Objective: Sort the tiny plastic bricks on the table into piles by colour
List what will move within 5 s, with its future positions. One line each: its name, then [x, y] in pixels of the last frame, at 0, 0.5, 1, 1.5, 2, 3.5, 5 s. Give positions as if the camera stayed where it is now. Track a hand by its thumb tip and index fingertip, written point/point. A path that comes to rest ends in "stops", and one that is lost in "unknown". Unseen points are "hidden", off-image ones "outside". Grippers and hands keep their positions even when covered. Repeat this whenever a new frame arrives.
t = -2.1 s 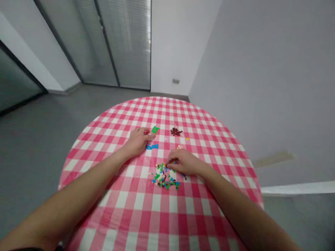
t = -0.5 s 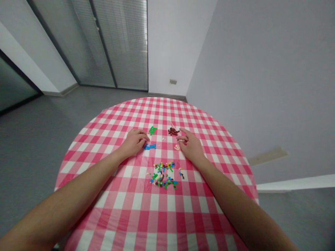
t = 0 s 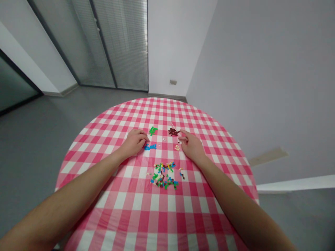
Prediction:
tiny green brick: hidden hidden [160, 165] [160, 165] [160, 167] [144, 136] [152, 133]
left hand: [144, 139]/[148, 143] [144, 139]/[149, 143] [146, 145]/[152, 146] [156, 162]/[162, 166] [155, 165]/[164, 170] [143, 136]/[143, 138] [145, 136]/[151, 133]
right hand: [184, 142]/[179, 131] [181, 145]/[175, 132] [179, 144]/[174, 130] [175, 169]/[174, 173] [176, 169]/[175, 174] [176, 162]/[171, 164] [174, 168]/[171, 168]

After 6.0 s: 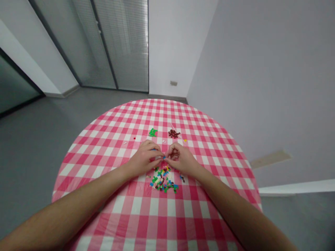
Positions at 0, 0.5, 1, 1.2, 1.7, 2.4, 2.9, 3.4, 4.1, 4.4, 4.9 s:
tiny blue brick: [164, 158] [159, 156] [142, 145] [141, 148] [142, 148] [144, 146] [145, 147] hidden hidden hidden hidden
tiny brown brick: hidden hidden [171, 163] [171, 163] [171, 163] [177, 143] [175, 139] [176, 136] hidden hidden hidden
tiny blue brick: hidden hidden hidden hidden hidden [171, 163] [171, 163] [171, 163] [170, 163] [168, 156] [162, 158]
left hand: [163, 158]/[164, 158] [157, 156]/[159, 156] [141, 146]/[142, 146] [138, 148]/[140, 149] [139, 147]/[142, 149] [142, 145]/[143, 148] [143, 142]/[144, 146] [145, 144]/[146, 147] [145, 144]/[146, 147] [151, 149]/[154, 150] [161, 158]/[163, 159]
right hand: [165, 160]/[168, 156] [168, 157]/[167, 156] [177, 161]/[173, 164] [181, 165]/[176, 169] [174, 163]/[170, 166] [179, 143]/[174, 142] [180, 144]/[174, 140] [181, 141]/[177, 136] [172, 164]/[169, 165] [169, 157]/[167, 158] [162, 161]/[161, 160]

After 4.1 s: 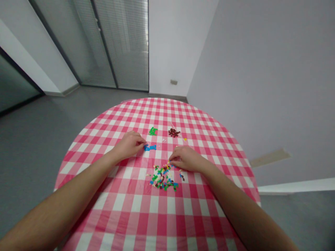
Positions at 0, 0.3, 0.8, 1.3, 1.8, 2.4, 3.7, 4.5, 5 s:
tiny blue brick: [170, 162] [168, 154] [162, 157] [143, 146] [143, 147] [143, 147] hidden hidden hidden
left hand: [145, 143]/[147, 146] [152, 147]/[154, 148] [161, 156]/[163, 157] [141, 145]/[141, 148] [141, 146]/[142, 150] [139, 144]/[144, 147] [150, 151]/[151, 153] [139, 148]/[141, 151] [141, 148]/[140, 151]
right hand: [172, 162]/[169, 164] [169, 156]/[167, 157] [162, 160]/[161, 158] [174, 167]/[172, 168] [177, 167]/[177, 171] [176, 158]/[174, 161] [169, 157]/[173, 157] [177, 165]/[174, 169] [178, 165]/[175, 169]

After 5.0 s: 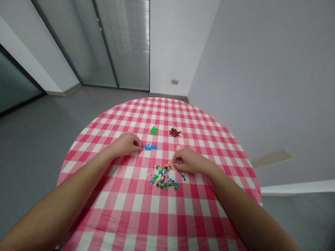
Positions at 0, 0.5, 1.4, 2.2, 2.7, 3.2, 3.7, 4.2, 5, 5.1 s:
tiny blue brick: [173, 164] [169, 152] [154, 152] [150, 149] [149, 149] [148, 149] hidden hidden hidden hidden
tiny blue brick: hidden hidden hidden hidden hidden [165, 172] [164, 157] [162, 159] [150, 150] [150, 150]
left hand: [142, 148]/[141, 150] [158, 151]/[157, 154] [154, 151]/[153, 154] [148, 151]/[149, 154] [147, 150]/[148, 152] [146, 144]/[145, 147] [160, 156]/[162, 156] [161, 158]/[162, 162] [147, 151]/[148, 154] [147, 151]/[148, 155]
right hand: [178, 165]/[176, 169] [168, 153]/[174, 150] [170, 162]/[172, 162] [173, 173]/[169, 176] [172, 172]/[169, 175] [170, 173]/[167, 177] [167, 160]/[166, 161] [166, 163]/[165, 163] [173, 169]/[171, 175] [173, 168]/[173, 174]

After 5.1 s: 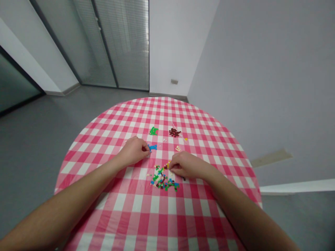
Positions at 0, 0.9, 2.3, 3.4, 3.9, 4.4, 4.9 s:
tiny blue brick: [183, 175] [183, 175] [183, 175] [178, 173] [169, 157] [162, 158] [159, 155]
right hand: [173, 169]/[173, 174] [169, 164]/[167, 168] [173, 162]/[170, 165] [183, 174]/[185, 177] [171, 160]/[168, 161] [163, 159]/[168, 156] [169, 154]/[171, 154]

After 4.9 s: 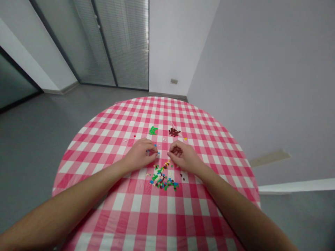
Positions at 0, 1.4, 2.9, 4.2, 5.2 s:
tiny brown brick: [181, 175] [178, 169] [182, 173] [180, 140] hidden
tiny brown brick: [184, 178] [184, 178] [184, 178] [182, 140] hidden
right hand: [168, 154]/[170, 153] [184, 170]/[181, 174] [188, 176]/[184, 176] [182, 140]/[179, 140] [169, 163]/[167, 163]

